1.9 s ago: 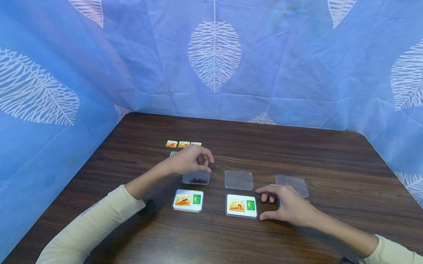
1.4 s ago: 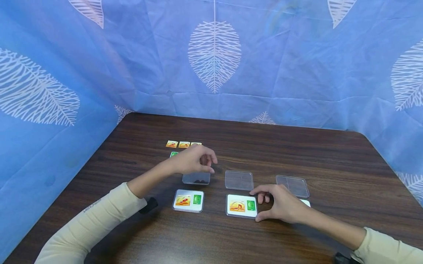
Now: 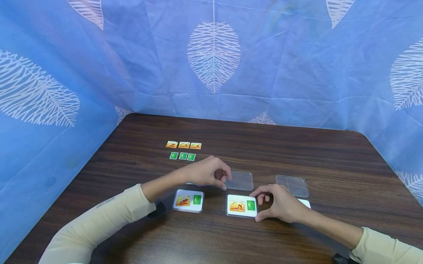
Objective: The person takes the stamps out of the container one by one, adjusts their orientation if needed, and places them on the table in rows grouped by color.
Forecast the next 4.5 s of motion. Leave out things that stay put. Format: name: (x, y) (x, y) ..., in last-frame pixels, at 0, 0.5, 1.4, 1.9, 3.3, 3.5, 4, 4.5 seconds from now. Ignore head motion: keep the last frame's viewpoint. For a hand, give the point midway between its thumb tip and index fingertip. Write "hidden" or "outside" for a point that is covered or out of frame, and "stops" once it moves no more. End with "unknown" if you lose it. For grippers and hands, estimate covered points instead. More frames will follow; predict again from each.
left hand: (233, 186) (240, 199) (244, 205) (244, 206) (242, 208) (242, 208) (241, 208) (239, 203)

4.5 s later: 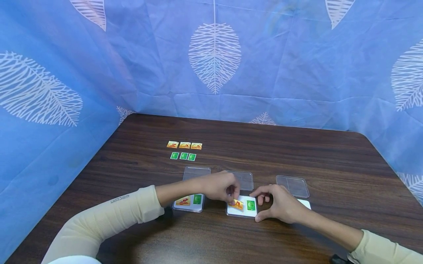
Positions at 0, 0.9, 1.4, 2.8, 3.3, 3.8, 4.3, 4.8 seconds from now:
orange and yellow stamp: (238, 205) (226, 188) (217, 178) (191, 160) (182, 155) (172, 149) (165, 146) (160, 144)
left hand: (239, 203) (231, 186) (220, 177) (193, 160) (184, 156) (175, 149) (168, 145) (164, 142)

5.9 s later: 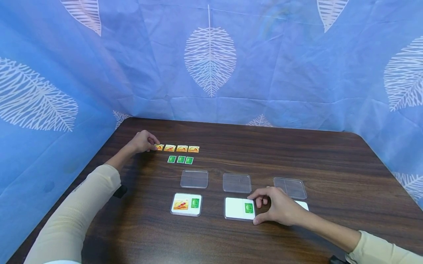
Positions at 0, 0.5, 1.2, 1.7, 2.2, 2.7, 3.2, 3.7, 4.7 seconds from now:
left hand: (162, 147) (169, 145) (207, 162) (230, 178) (243, 193) (249, 204) (253, 206) stops

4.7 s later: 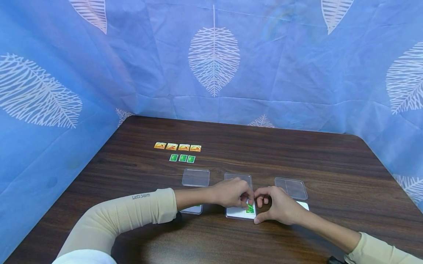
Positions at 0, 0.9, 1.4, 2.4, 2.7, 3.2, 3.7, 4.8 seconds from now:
green stamp: (250, 208) (243, 200) (234, 192) (227, 188) (219, 184) (202, 172) (191, 166) (165, 157)
left hand: (253, 208) (248, 201) (240, 191) (232, 187) (224, 180) (208, 169) (196, 163) (169, 155)

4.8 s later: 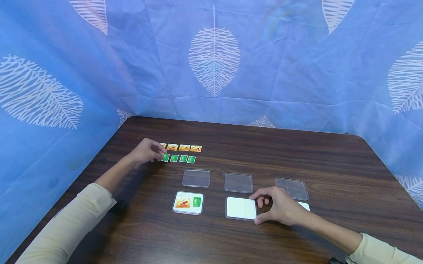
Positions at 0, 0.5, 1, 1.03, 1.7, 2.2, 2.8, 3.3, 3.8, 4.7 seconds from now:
left hand: (169, 155) (168, 156) (170, 157) (170, 157) (175, 158) (182, 167) (188, 171) (190, 173) (194, 189) (192, 202)
right hand: (256, 211) (256, 212) (256, 212) (256, 212) (256, 211) (242, 201) (205, 204) stops

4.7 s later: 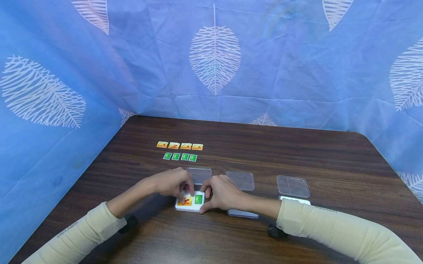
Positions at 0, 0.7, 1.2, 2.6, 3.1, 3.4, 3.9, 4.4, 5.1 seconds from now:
orange and yellow stamp: (185, 200) (185, 200) (185, 197) (171, 174) (169, 167) (165, 162) (159, 157) (154, 153) (152, 148)
left hand: (193, 200) (192, 199) (190, 195) (176, 176) (171, 167) (168, 162) (162, 157) (158, 152) (156, 148)

